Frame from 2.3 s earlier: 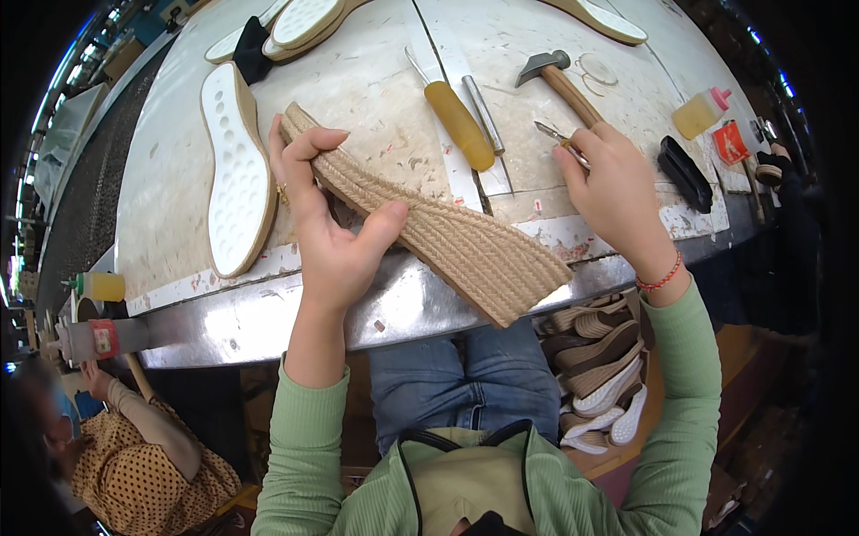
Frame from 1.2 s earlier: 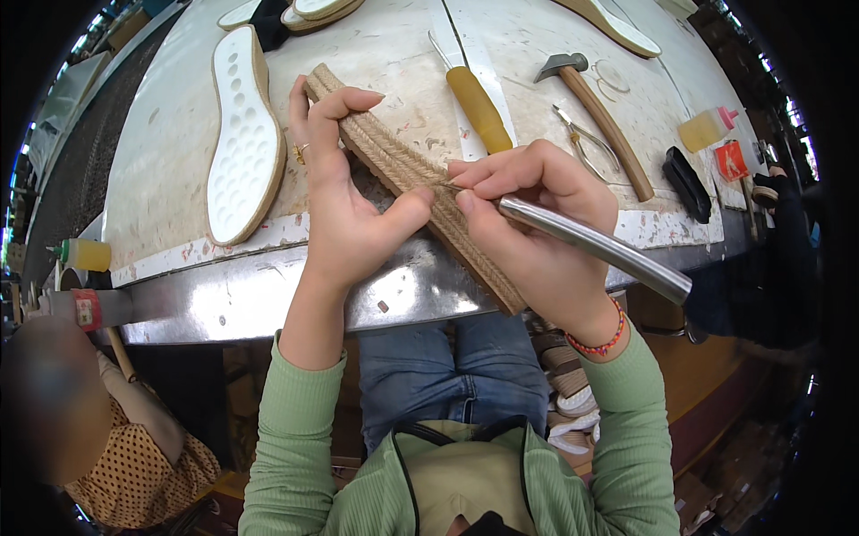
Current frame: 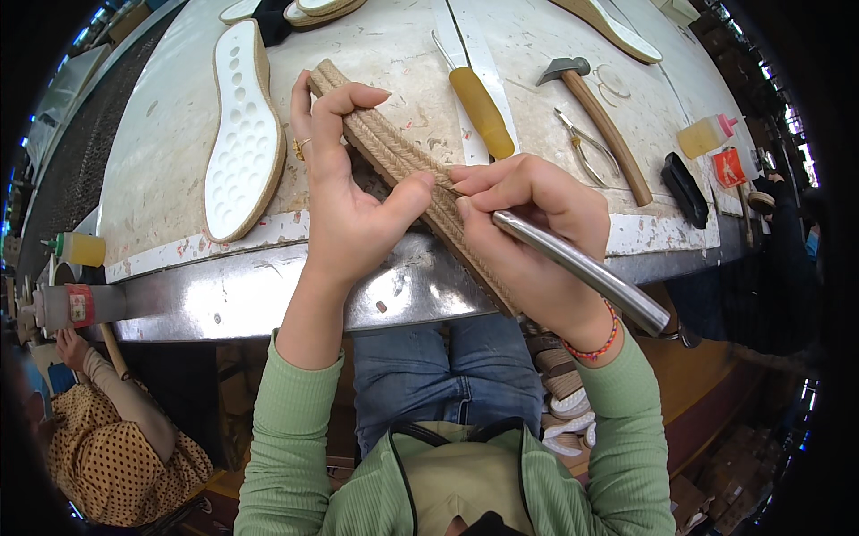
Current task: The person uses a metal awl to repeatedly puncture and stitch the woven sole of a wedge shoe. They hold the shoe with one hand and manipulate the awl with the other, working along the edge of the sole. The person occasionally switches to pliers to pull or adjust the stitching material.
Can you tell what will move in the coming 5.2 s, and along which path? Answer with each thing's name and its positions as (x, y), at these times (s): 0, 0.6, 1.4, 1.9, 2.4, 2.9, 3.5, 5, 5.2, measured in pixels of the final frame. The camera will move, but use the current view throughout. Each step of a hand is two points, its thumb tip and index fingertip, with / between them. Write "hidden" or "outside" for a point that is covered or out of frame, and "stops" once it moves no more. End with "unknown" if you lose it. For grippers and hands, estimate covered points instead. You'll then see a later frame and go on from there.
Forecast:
steel-handled awl: (566, 260) (573, 241) (569, 248) (574, 243) (566, 242) (583, 204) (574, 202) (572, 174) (565, 127)
right hand: (471, 205)/(484, 205) (475, 194)/(487, 195) (470, 197)/(486, 200) (472, 199)/(490, 198) (470, 197)/(482, 196) (475, 186)/(487, 180) (470, 189)/(484, 182) (460, 180)/(481, 173) (467, 157)/(491, 131)

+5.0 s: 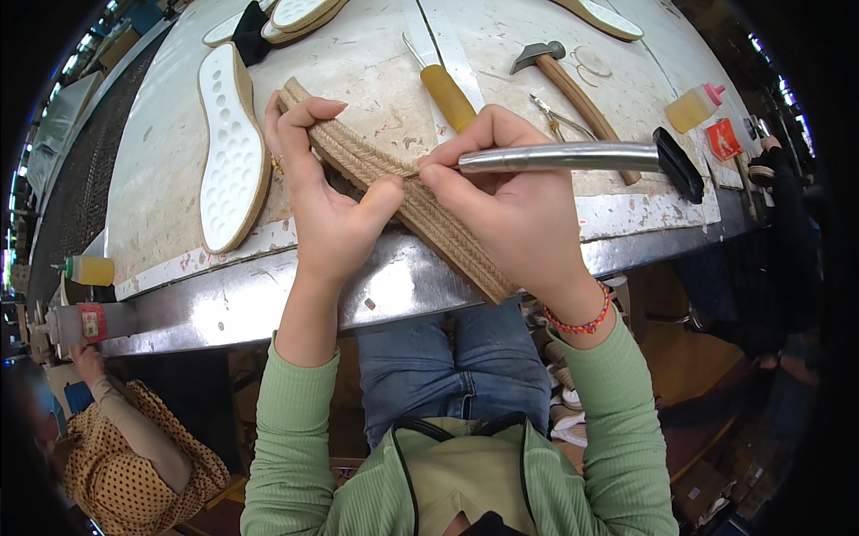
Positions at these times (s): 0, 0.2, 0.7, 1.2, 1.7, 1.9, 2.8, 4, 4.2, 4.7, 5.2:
woven jute wedge sole: (411, 205) (413, 205) (414, 205) (411, 207) (410, 206) (413, 210) (408, 212) (402, 211) (404, 212) (381, 207) (373, 221)
steel-handled awl: (544, 157) (532, 111) (518, 107) (525, 113) (523, 114) (538, 78) (491, 98) (494, 97) (508, 99) (513, 156) (582, 175)
left hand: (384, 178)/(339, 111) (386, 178)/(339, 111) (388, 179)/(335, 110) (387, 183)/(331, 114) (387, 182)/(327, 116) (387, 187)/(325, 120) (386, 188)/(321, 122) (380, 198)/(323, 122) (388, 199)/(340, 115) (393, 224)/(330, 109) (374, 266)/(361, 155)
right hand: (428, 175)/(448, 165) (433, 151)/(455, 123) (439, 151)/(458, 120) (428, 158)/(447, 134) (427, 156)/(446, 131) (458, 122)/(468, 95) (435, 142)/(440, 115) (430, 153)/(442, 122) (439, 162)/(453, 124) (456, 178)/(467, 154) (461, 187)/(493, 160)

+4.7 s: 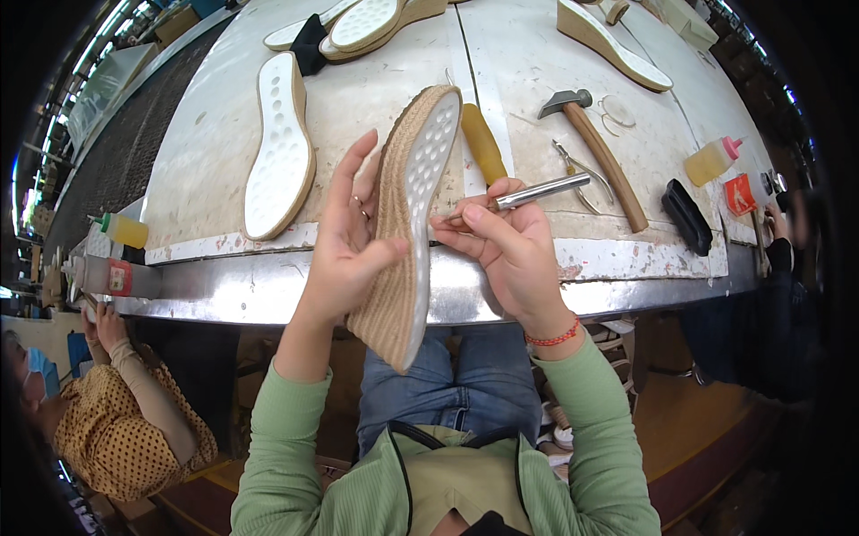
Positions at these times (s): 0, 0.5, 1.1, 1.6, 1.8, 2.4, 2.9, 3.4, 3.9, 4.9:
woven jute wedge sole: (405, 225) (396, 236) (367, 257) (362, 261) (362, 258) (364, 251) (374, 264) (375, 265) (383, 264) (390, 272)
steel-handled awl: (526, 196) (575, 218) (498, 237) (492, 253) (496, 248) (492, 243) (456, 182) (434, 135) (470, 183) (431, 157)
left hand: (413, 241)/(373, 133) (392, 275)/(395, 178) (384, 263)/(371, 238) (387, 265)/(369, 251) (384, 264)/(366, 254) (386, 256)/(375, 216) (389, 269)/(382, 230) (401, 276)/(382, 230) (407, 274)/(388, 234) (415, 282)/(392, 239)
right hand: (473, 209)/(487, 189) (473, 218)/(501, 198) (411, 249)/(416, 239) (409, 248)/(422, 246) (412, 248)/(426, 243) (411, 248)/(423, 241) (410, 249)/(410, 219) (405, 240)/(406, 200) (421, 254)/(419, 227) (415, 254)/(401, 196)

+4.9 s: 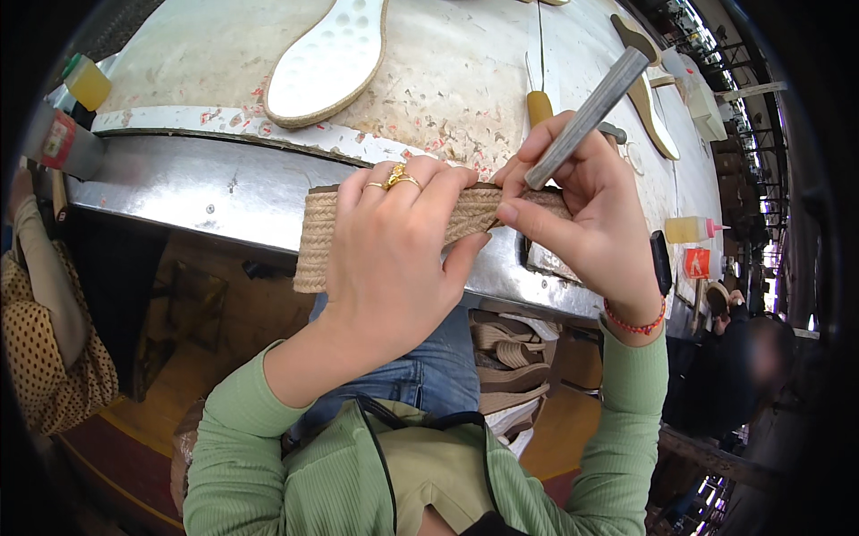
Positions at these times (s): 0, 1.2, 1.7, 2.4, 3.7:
steel-handled awl: (577, 131) (580, 141) (598, 150) (605, 199) (619, 274)
left hand: (468, 237)/(468, 183) (470, 240)/(469, 187) (475, 240)/(469, 189) (467, 238)/(466, 187) (456, 225)/(460, 179)
right hand: (505, 209)/(520, 147) (503, 214)/(525, 159) (511, 209)/(539, 159) (508, 227)/(546, 206) (522, 235)/(553, 243)

